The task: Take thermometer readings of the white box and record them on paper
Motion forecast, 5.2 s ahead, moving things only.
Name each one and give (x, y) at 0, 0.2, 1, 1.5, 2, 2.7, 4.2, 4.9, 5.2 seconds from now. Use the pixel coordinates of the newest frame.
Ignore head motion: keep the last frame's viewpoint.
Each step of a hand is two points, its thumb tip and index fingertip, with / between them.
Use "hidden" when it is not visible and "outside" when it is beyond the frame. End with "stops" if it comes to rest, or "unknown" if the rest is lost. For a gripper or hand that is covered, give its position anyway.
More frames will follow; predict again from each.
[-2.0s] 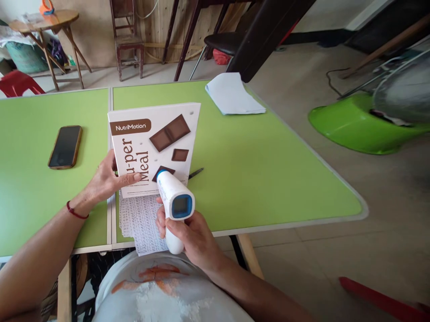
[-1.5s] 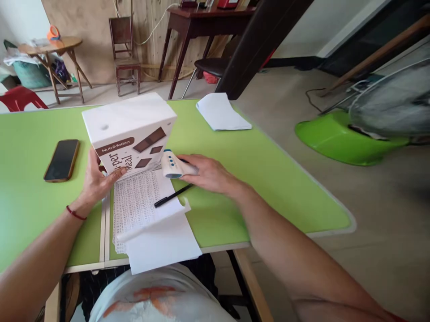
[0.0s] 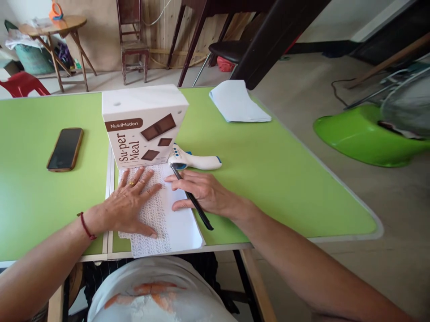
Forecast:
black pen: (192, 198) (189, 189) (214, 167) (204, 184) (200, 185) (201, 184) (203, 185) stops
paper sheets with handwritten numbers: (161, 210) (158, 203) stops
left hand: (157, 239)/(162, 184) (157, 226)/(158, 178) (165, 228)/(165, 191) (159, 224)/(162, 193) stops
right hand: (170, 208)/(171, 194) (169, 203)/(167, 186) (181, 172)/(179, 173) (175, 181)/(180, 187) (173, 182)/(178, 188) (174, 182)/(179, 187) (175, 183)/(182, 188) stops

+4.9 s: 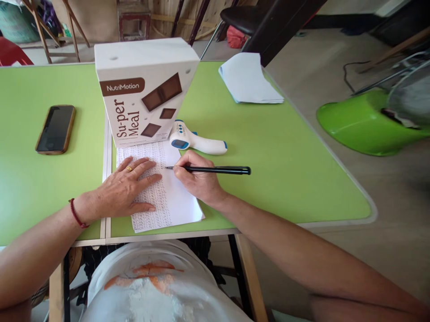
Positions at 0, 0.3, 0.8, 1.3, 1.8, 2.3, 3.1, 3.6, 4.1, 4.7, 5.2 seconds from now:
white NutriMotion box: (144, 91) (144, 91) (144, 91) (143, 92) (135, 90) (156, 125) (156, 125) (157, 125) (156, 125) (135, 96) hidden
white and blue infrared thermometer: (196, 140) (196, 140) (196, 140) (196, 140) (216, 108) (184, 189) (172, 190) (170, 190) (171, 191) (188, 139) (195, 139)
black pen: (208, 169) (209, 169) (211, 181) (193, 157) stops
left hand: (156, 210)/(160, 178) (157, 210)/(160, 178) (157, 204)/(157, 180) (133, 137)/(117, 111) (125, 135)/(115, 123) (136, 157)/(127, 144) (137, 159)/(129, 148) (137, 161)/(130, 148) (137, 159)/(129, 146) (123, 141)/(111, 117) unknown
right hand: (177, 167)/(182, 173) (177, 167)/(183, 172) (183, 164)/(179, 167) (199, 155)/(186, 150) (206, 134)/(208, 123) (164, 204)/(165, 197) (157, 199)/(154, 193) (155, 201)/(153, 196) (155, 201)/(152, 198) (187, 151)/(186, 132) (193, 158)/(183, 161)

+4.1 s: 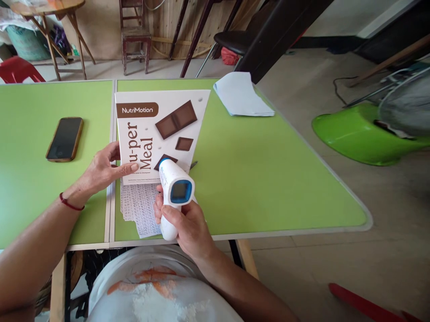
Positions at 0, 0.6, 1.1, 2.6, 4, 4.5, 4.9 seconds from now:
white NutriMotion box: (160, 136) (141, 111) hidden (145, 107) stops
white and blue infrared thermometer: (174, 194) (188, 149) (196, 149) stops
black pen: (193, 165) (193, 165) (193, 165) (207, 183) (210, 182) (210, 183) (212, 180)
left hand: (142, 167)/(135, 155) (130, 150)/(119, 128) unknown
right hand: (158, 206)/(156, 203) (188, 160)/(187, 142) (194, 166)/(185, 169) (178, 178)/(185, 184) (181, 177)/(187, 183) stops

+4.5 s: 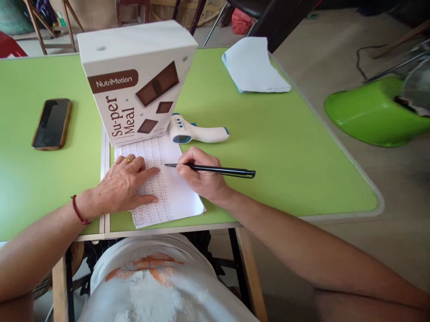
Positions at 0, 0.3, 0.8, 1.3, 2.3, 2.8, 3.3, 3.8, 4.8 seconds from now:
white NutriMotion box: (136, 82) (136, 82) (136, 82) (136, 82) (135, 85) (137, 99) (149, 118) (147, 129) (152, 138)
white and blue infrared thermometer: (196, 132) (196, 132) (196, 132) (196, 132) (188, 131) (203, 109) (178, 183) (179, 204) (175, 215)
black pen: (210, 170) (212, 167) (211, 167) (212, 167) (166, 164) stops
left hand: (158, 200)/(157, 171) (159, 201)/(157, 171) (158, 200)/(157, 171) (159, 201)/(157, 171) (130, 133)/(113, 104) (130, 141)/(116, 127) (135, 154)/(125, 140) (137, 167)/(131, 138) (137, 181)/(140, 158)
right hand: (179, 165)/(186, 171) (181, 163)/(187, 169) (181, 163)/(188, 170) (180, 164)/(188, 170) (191, 145)/(184, 132) (196, 130)/(204, 118) (163, 195)/(162, 190) (161, 216)/(164, 212) (158, 228)/(160, 225)

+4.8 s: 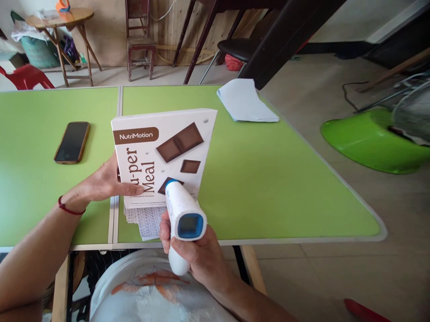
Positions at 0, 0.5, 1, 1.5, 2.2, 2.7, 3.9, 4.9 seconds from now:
white NutriMotion box: (163, 157) (163, 158) (164, 156) (137, 123) (144, 126) stops
white and blue infrared thermometer: (183, 223) (183, 223) (182, 222) (195, 149) (198, 153) stops
black pen: (173, 180) (173, 180) (173, 180) (173, 180) (173, 180) (243, 186) (209, 186) (208, 187)
left hand: (149, 193)/(151, 174) (147, 194)/(151, 162) (146, 190)/(144, 163) (135, 164)/(115, 131) (133, 161)/(124, 143) (135, 169)/(115, 146) (159, 221)/(163, 198) (158, 219)/(162, 198)
right hand: (167, 238)/(167, 237) (166, 237)/(167, 235) (164, 237)/(166, 229) (196, 162)/(193, 145) (188, 171)/(180, 173) (200, 165)/(206, 171) (178, 183)/(183, 189) (179, 184)/(182, 188)

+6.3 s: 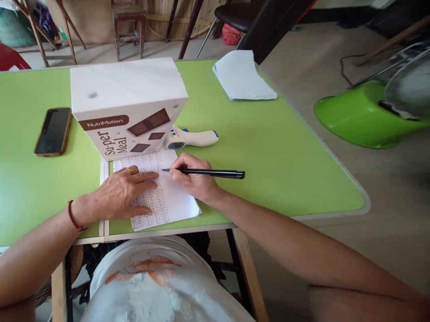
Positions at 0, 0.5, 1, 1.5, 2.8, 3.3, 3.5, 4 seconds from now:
white NutriMotion box: (130, 108) (130, 108) (130, 108) (129, 110) (145, 153) stops
white and blue infrared thermometer: (189, 138) (189, 138) (189, 138) (189, 138) (210, 113) (183, 181) (180, 184) (176, 182)
black pen: (204, 172) (205, 172) (197, 180) (170, 184) (191, 162) stops
left hand: (150, 210)/(155, 187) (149, 209)/(155, 186) (153, 209)/(152, 194) (123, 145)/(99, 114) (135, 177)/(135, 152) (135, 184)/(138, 154) (135, 183)/(138, 149) (134, 182)/(135, 158)
right hand: (172, 171)/(178, 175) (174, 170)/(179, 176) (184, 163)/(180, 167) (181, 172)/(170, 174) (206, 134)/(210, 126) (161, 205)/(156, 190) (159, 214)/(156, 200) (149, 207)/(155, 200)

